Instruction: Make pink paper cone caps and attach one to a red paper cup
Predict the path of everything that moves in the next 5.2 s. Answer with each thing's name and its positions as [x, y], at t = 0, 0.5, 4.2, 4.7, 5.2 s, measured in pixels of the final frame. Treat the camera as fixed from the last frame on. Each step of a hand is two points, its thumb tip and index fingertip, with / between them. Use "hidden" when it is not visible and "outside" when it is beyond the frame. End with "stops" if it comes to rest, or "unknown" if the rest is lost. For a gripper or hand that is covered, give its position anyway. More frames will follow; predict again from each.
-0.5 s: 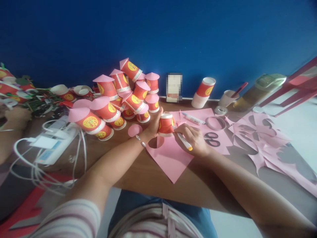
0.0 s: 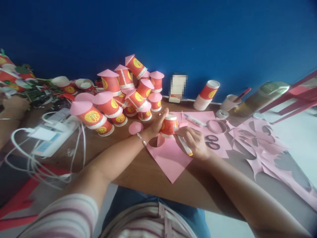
red paper cup with yellow emblem: [169, 126] hidden [172, 120] stops
white pen with yellow end: [186, 146] [185, 145] [188, 127] [189, 124] [184, 128]
right hand: [178, 135]/[174, 135] [178, 135]/[174, 134] [186, 127]/[179, 125] [185, 126]/[180, 123] [181, 130]/[175, 129]

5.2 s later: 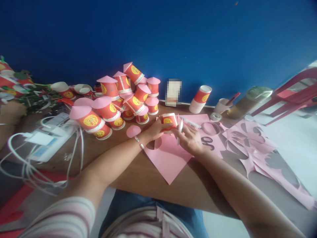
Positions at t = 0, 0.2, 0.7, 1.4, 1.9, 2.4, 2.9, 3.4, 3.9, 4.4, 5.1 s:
white pen with yellow end: [180, 130] [182, 129] [182, 135] [182, 143] [180, 142] [181, 141] [183, 139] [186, 136] stops
left hand: [175, 124]/[174, 121] [171, 120]/[173, 118] [174, 125]/[171, 124] [176, 130]/[175, 123] [178, 133]/[178, 119] [177, 133]/[178, 122] [176, 129]/[174, 122] [175, 129]/[176, 124] [175, 128]/[174, 124] [175, 128]/[173, 125] [166, 112]/[170, 121]
right hand: [177, 132]/[171, 131] [180, 130]/[174, 129] [176, 132]/[170, 125] [176, 136]/[171, 134] [176, 136]/[171, 133] [177, 134]/[172, 133] [179, 132]/[175, 131] [181, 129]/[178, 129] [179, 129]/[178, 130] stops

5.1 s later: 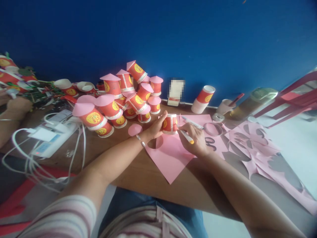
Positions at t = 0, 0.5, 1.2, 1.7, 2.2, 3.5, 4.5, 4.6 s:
white pen with yellow end: [187, 136] [181, 145] [180, 143] [179, 144] [180, 144] [183, 140] stops
right hand: [180, 130]/[179, 131] [178, 137]/[173, 137] [178, 135]/[173, 136] [178, 138]/[173, 138] [177, 137]/[173, 138] [181, 134]/[176, 134] stops

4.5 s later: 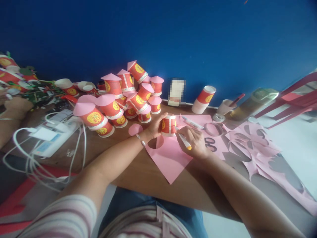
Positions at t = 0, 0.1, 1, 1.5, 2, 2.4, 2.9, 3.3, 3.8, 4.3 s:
white pen with yellow end: [185, 141] [184, 142] [183, 144] [183, 143] [183, 144] [184, 146] [179, 145] [180, 144] [183, 141] [184, 141]
left hand: [168, 112]/[172, 118] [168, 112]/[171, 119] [170, 114]/[175, 119] [171, 115]/[176, 119] [171, 116]/[175, 120] [172, 115]/[176, 120] [173, 117]/[174, 121] [172, 116]/[176, 120] [170, 115]/[174, 118] [169, 113]/[173, 120]
right hand: [180, 134]/[177, 135] [180, 134]/[177, 135] [179, 135]/[175, 136] [179, 135]/[175, 135] [179, 136]/[175, 138] [178, 138]/[174, 138] [177, 139]/[171, 138] [178, 137]/[173, 137] [180, 134]/[175, 134] [181, 133]/[176, 133]

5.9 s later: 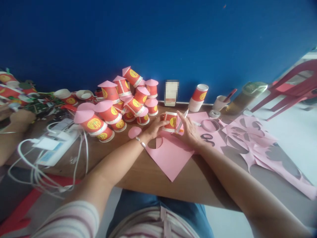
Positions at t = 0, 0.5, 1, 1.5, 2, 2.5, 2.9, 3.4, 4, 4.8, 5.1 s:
red paper cup with yellow emblem: [172, 122] [171, 122] [166, 118] [166, 120] [170, 136] stops
white pen with yellow end: [182, 120] [183, 125] [181, 126] [181, 126] [184, 125] [182, 127] [181, 125] [178, 120] [178, 122] [178, 120] [180, 124]
left hand: [171, 122]/[172, 116] [169, 121]/[174, 118] [163, 117]/[167, 116] [163, 119]/[171, 115] [164, 113]/[171, 117] [171, 120]/[170, 119] [175, 125]/[175, 123] [169, 118]/[169, 118] [171, 121]/[171, 120] [169, 119]/[168, 118] [171, 121]/[169, 121]
right hand: [172, 132]/[178, 113] [174, 132]/[176, 120] [172, 134]/[174, 123] [178, 130]/[175, 124] [181, 128]/[177, 123] [181, 130]/[176, 125] [177, 126]/[172, 123] [184, 118]/[179, 119] [180, 119]/[179, 123] [192, 113]/[187, 117] [194, 119]/[192, 124]

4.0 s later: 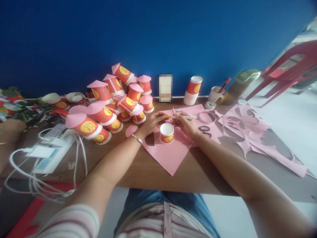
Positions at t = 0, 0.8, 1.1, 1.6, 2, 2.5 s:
white pen with yellow end: [174, 117] [174, 115] [176, 119] [175, 120] [170, 121] [170, 122]
white pen with grey markings: [188, 116] [188, 116] [188, 116] [184, 112] [175, 116] [179, 112]
right hand: [175, 114]/[175, 118] [187, 107]/[183, 112] [190, 112]/[189, 118] [186, 114]/[187, 116] [176, 119]/[176, 121] [180, 116]/[177, 116]

